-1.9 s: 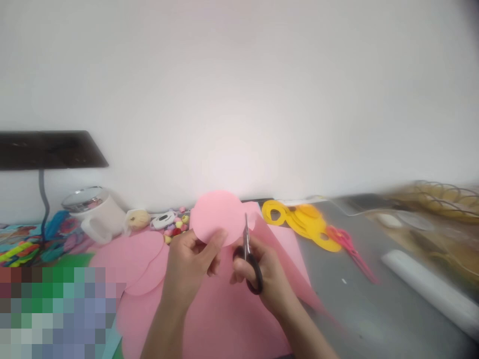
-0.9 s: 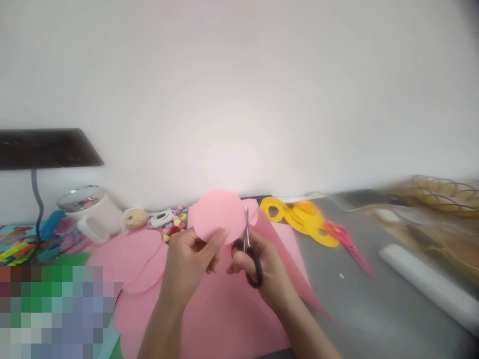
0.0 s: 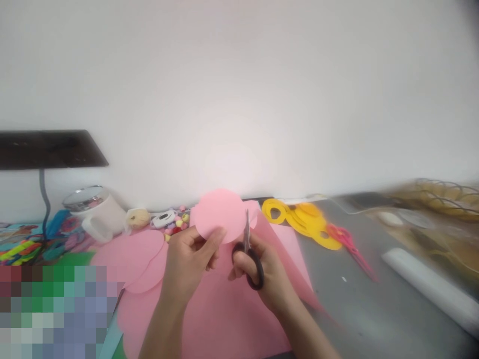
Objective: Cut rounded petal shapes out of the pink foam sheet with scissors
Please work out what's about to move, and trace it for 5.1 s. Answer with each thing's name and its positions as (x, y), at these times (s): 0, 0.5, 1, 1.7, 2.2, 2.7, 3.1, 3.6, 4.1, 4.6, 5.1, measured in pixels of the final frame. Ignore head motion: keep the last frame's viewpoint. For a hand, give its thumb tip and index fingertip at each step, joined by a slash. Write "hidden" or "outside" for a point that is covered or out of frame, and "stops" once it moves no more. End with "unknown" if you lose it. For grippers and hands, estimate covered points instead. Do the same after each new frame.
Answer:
black-handled scissors: (249, 251) (248, 250) (252, 243) (250, 251) (251, 250) (251, 251) (251, 250) (275, 237) (267, 241) (245, 253) (241, 257)
pink foam sheet with cutouts: (281, 252) (281, 252) (282, 251) (279, 249) (280, 250) (280, 251) (281, 251) (305, 269) (301, 266) (284, 259) (276, 256)
rounded pink foam petal: (220, 215) (220, 215) (215, 212) (221, 216) (222, 217) (222, 218) (223, 218) (232, 230) (228, 229) (212, 228) (209, 234)
left hand: (223, 229)/(215, 256) (223, 228)/(215, 256) (220, 227)/(214, 252) (235, 232)/(235, 250) (235, 234)/(237, 254) (235, 235)/(236, 254) (236, 235)/(237, 256) (240, 246)/(231, 269) (228, 230)/(223, 247) (221, 230)/(212, 244) (216, 231)/(206, 248)
right hand: (234, 258)/(239, 259) (233, 254)/(241, 265) (236, 245)/(237, 245) (229, 259)/(241, 251) (228, 259)/(241, 252) (227, 258)/(239, 253) (228, 256)/(240, 257) (255, 229)/(257, 225) (242, 238)/(249, 234) (224, 258)/(235, 258) (221, 268)/(232, 263)

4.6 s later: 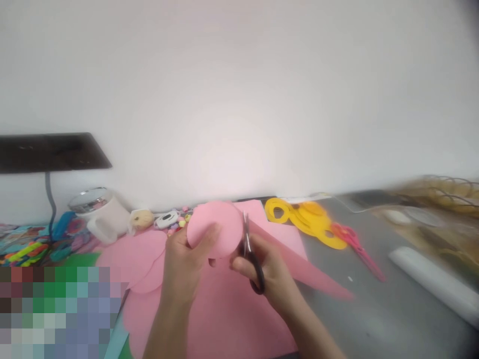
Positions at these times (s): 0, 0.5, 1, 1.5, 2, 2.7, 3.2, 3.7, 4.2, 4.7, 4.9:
black-handled scissors: (249, 253) (245, 257) (244, 259) (242, 260) (241, 260) (243, 257) (242, 259) (243, 259) (251, 252) (260, 247) (249, 255)
pink foam sheet with cutouts: (288, 259) (281, 256) (280, 256) (278, 257) (275, 256) (277, 256) (276, 255) (277, 255) (280, 256) (290, 261) (282, 256)
rounded pink foam petal: (216, 228) (212, 235) (213, 238) (211, 239) (210, 239) (211, 237) (210, 235) (212, 234) (212, 236) (218, 236) (211, 232)
right hand: (228, 258)/(239, 258) (225, 269)/(236, 263) (225, 269)/(233, 262) (222, 274)/(237, 267) (224, 271)/(237, 267) (224, 268)/(235, 265) (224, 271)/(237, 267) (223, 273)/(235, 267) (232, 255)/(239, 256) (236, 246)/(243, 241) (227, 258)/(235, 254)

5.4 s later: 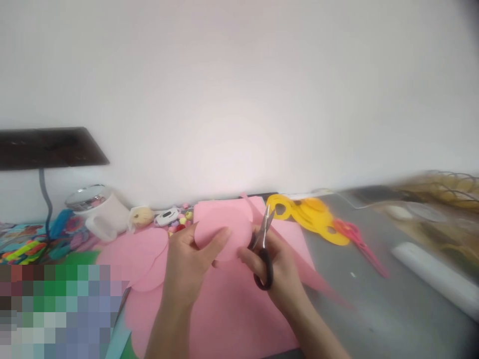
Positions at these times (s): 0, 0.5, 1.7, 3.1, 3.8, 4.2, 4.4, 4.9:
black-handled scissors: (263, 248) (249, 257) stops
pink foam sheet with cutouts: (293, 257) (283, 252) stops
left hand: (230, 229)/(223, 241) (219, 225)/(210, 241) (218, 225)/(211, 240) (220, 225)/(212, 237) (221, 228)/(208, 246) (220, 229)/(206, 248) (220, 229)/(208, 246) (220, 228)/(211, 244)
right hand: (239, 246)/(247, 246) (228, 275)/(239, 266) (232, 273)/(241, 267) (230, 276)/(240, 268) (228, 275)/(245, 266) stops

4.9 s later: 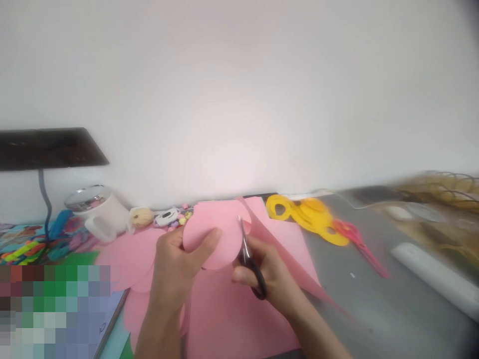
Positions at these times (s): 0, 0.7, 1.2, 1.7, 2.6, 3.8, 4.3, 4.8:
black-handled scissors: (246, 257) (247, 258) (245, 258) (245, 258) (246, 257) (246, 258) (252, 253) (261, 250)
left hand: (219, 229)/(210, 245) (219, 226)/(211, 240) (220, 229)/(212, 243) (220, 228)/(211, 243) (220, 229)/(202, 251) (218, 226)/(210, 238) (216, 227)/(207, 243) (214, 227)/(199, 245)
right hand: (228, 278)/(243, 268) (228, 275)/(238, 268) (230, 285)/(243, 268) (229, 284)/(244, 268) (229, 280)/(244, 267) (228, 276)/(235, 266) (234, 263)/(238, 257) (241, 255)/(244, 249)

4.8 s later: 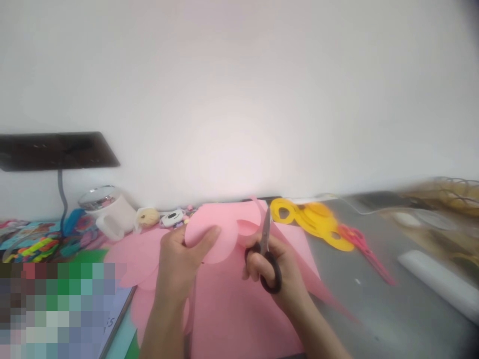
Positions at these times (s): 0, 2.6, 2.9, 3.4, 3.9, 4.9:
black-handled scissors: (265, 251) (293, 242) (293, 239) (282, 271) (252, 267) (252, 260)
pink foam sheet with cutouts: (293, 255) (236, 217) (241, 201) (210, 227) (202, 198) hidden
rounded pink foam petal: (212, 233) (197, 245) stops
right hand: (246, 255)/(248, 250) (274, 225)/(280, 231) (284, 222)/(288, 223) (247, 259)/(261, 256) (232, 300)/(229, 260) (234, 282)/(235, 260)

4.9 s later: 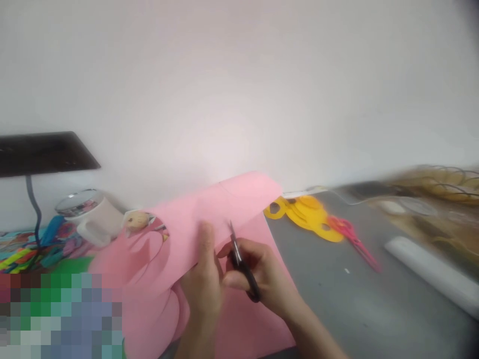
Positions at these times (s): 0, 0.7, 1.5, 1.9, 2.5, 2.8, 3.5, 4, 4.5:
black-handled scissors: (239, 261) (244, 255) (247, 251) (257, 250) (255, 249) (258, 249) stops
pink foam sheet with cutouts: hidden (201, 220) (207, 223) (214, 222) stops
right hand: (218, 286)/(223, 262) (224, 270)/(234, 262) (222, 263)/(248, 251) (238, 264)/(254, 256) (229, 258)/(248, 254) (232, 257)/(259, 256) (230, 254)/(252, 259) stops

